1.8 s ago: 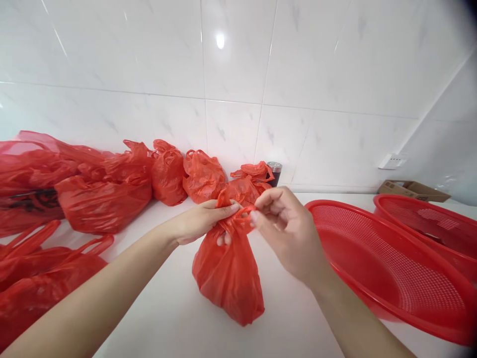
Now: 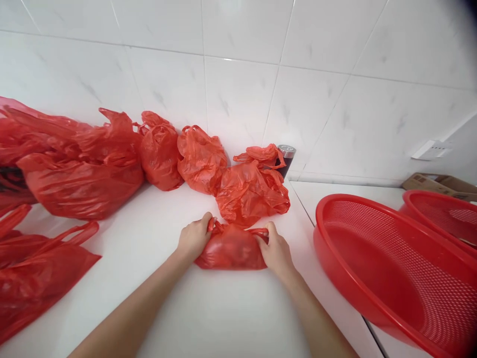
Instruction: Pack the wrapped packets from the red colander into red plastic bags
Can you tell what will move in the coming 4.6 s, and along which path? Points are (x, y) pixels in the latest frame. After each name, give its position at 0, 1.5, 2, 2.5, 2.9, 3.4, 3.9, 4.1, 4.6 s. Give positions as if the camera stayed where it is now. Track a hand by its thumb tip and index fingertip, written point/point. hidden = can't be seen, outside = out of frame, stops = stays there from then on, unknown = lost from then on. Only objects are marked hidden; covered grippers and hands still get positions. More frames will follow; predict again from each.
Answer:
red plastic bag with packets: (232, 248) outside outside hidden hidden hidden hidden hidden hidden
red plastic bag: (262, 156) (262, 156) (262, 156) (262, 156) (262, 156) (271, 175) (302, 158) (307, 196) (271, 239)
left hand: (213, 219)/(210, 227) outside outside unknown
right hand: (259, 234)/(262, 235) (265, 232)/(275, 227) (263, 235)/(271, 230) (255, 219)/(255, 211) (275, 203)/(272, 198) (264, 171)/(266, 166) (331, 142)/(322, 155) (322, 173)/(321, 185) (337, 221)/(331, 231)

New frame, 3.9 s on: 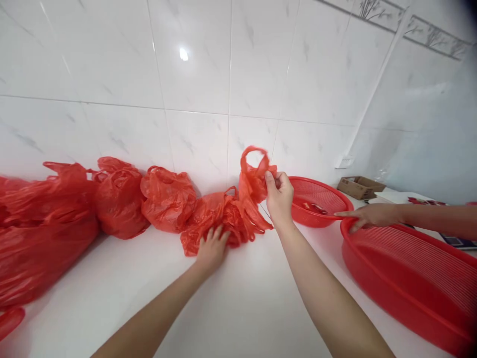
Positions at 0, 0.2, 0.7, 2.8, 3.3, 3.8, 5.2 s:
red plastic bag: (254, 186) (263, 216) (244, 263) hidden (258, 331) (244, 313) (244, 323)
red plastic colander: (317, 202) (317, 202) (317, 202) (305, 232) (310, 234) stops
handful of wrapped packets: (314, 208) (314, 208) (314, 208) (314, 208) (303, 248) (304, 246) (238, 315)
left hand: (229, 250)/(234, 237) (228, 230)/(231, 222) (203, 272)/(202, 273) unknown
right hand: (270, 172)/(268, 181) (270, 196)/(272, 204) (293, 231)/(292, 240) (270, 233)/(264, 221) (303, 254)/(294, 232) (307, 261)/(305, 254) unknown

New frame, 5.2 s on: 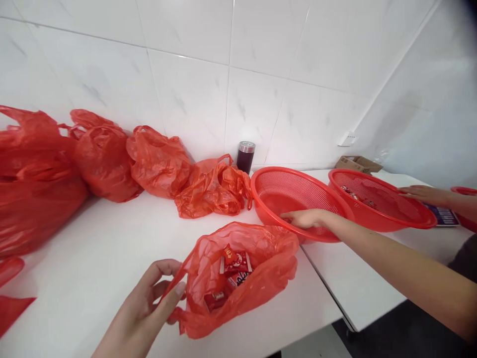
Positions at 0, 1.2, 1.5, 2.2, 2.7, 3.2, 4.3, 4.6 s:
red plastic bag: (235, 276) (137, 292) (134, 270) (190, 235) (175, 270) (189, 273) (200, 277) (212, 284)
left hand: (184, 279)/(185, 270) (115, 230)/(124, 184) (75, 230)/(89, 186) (108, 186)/(113, 197) (77, 109)/(83, 138) (211, 187)/(203, 207) unknown

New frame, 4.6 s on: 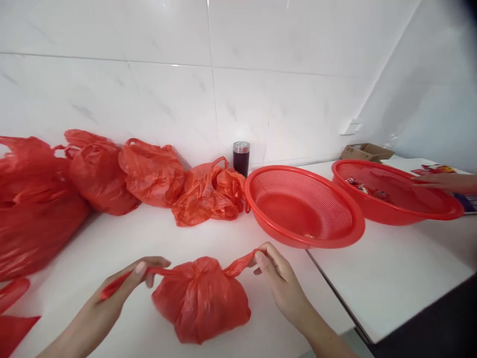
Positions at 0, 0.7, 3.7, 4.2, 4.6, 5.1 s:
red plastic bag: (201, 300) (201, 314) hidden hidden (50, 315) (50, 315)
red plastic colander: (394, 193) (394, 193) (394, 193) (394, 193) (371, 203) (337, 218)
left hand: (145, 265)/(165, 267) (190, 293)/(183, 297) unknown
right hand: (256, 256)/(253, 267) (226, 285)/(225, 288) unknown

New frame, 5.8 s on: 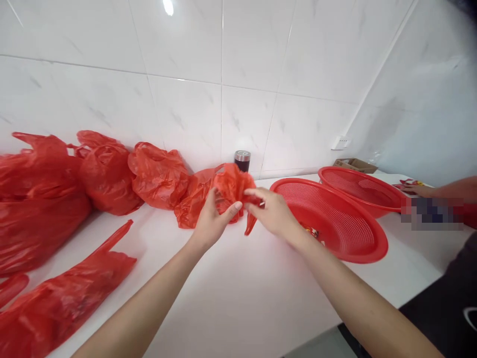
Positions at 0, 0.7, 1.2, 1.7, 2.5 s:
red plastic bag: (234, 189) (240, 237) (238, 229) (245, 233) (238, 282)
left hand: (236, 200)/(228, 186) (203, 237)/(190, 228) (166, 233)/(169, 232) (250, 255)/(246, 242) (212, 302)/(220, 285)
right hand: (248, 203)/(240, 193) (261, 215)/(250, 209) (295, 209)/(291, 195) (272, 220)/(266, 214) (264, 295)/(261, 285)

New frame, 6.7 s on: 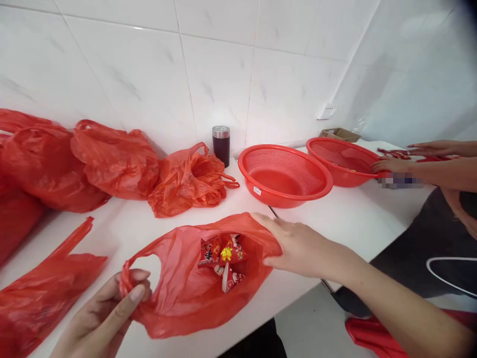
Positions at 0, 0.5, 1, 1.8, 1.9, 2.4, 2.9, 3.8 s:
red plastic bag: (205, 273) (180, 301) (163, 257) (141, 281) (136, 283) (167, 257) (179, 271) (208, 240)
handful of wrapped packets: (223, 260) (182, 299) hidden hidden hidden hidden hidden hidden
right hand: (272, 256)/(254, 215) (249, 241)/(241, 212) (258, 164)/(252, 175) (168, 189)/(161, 181) (168, 195)/(166, 187) (172, 195)/(161, 187) (208, 205)/(201, 205) (233, 212)/(232, 211)

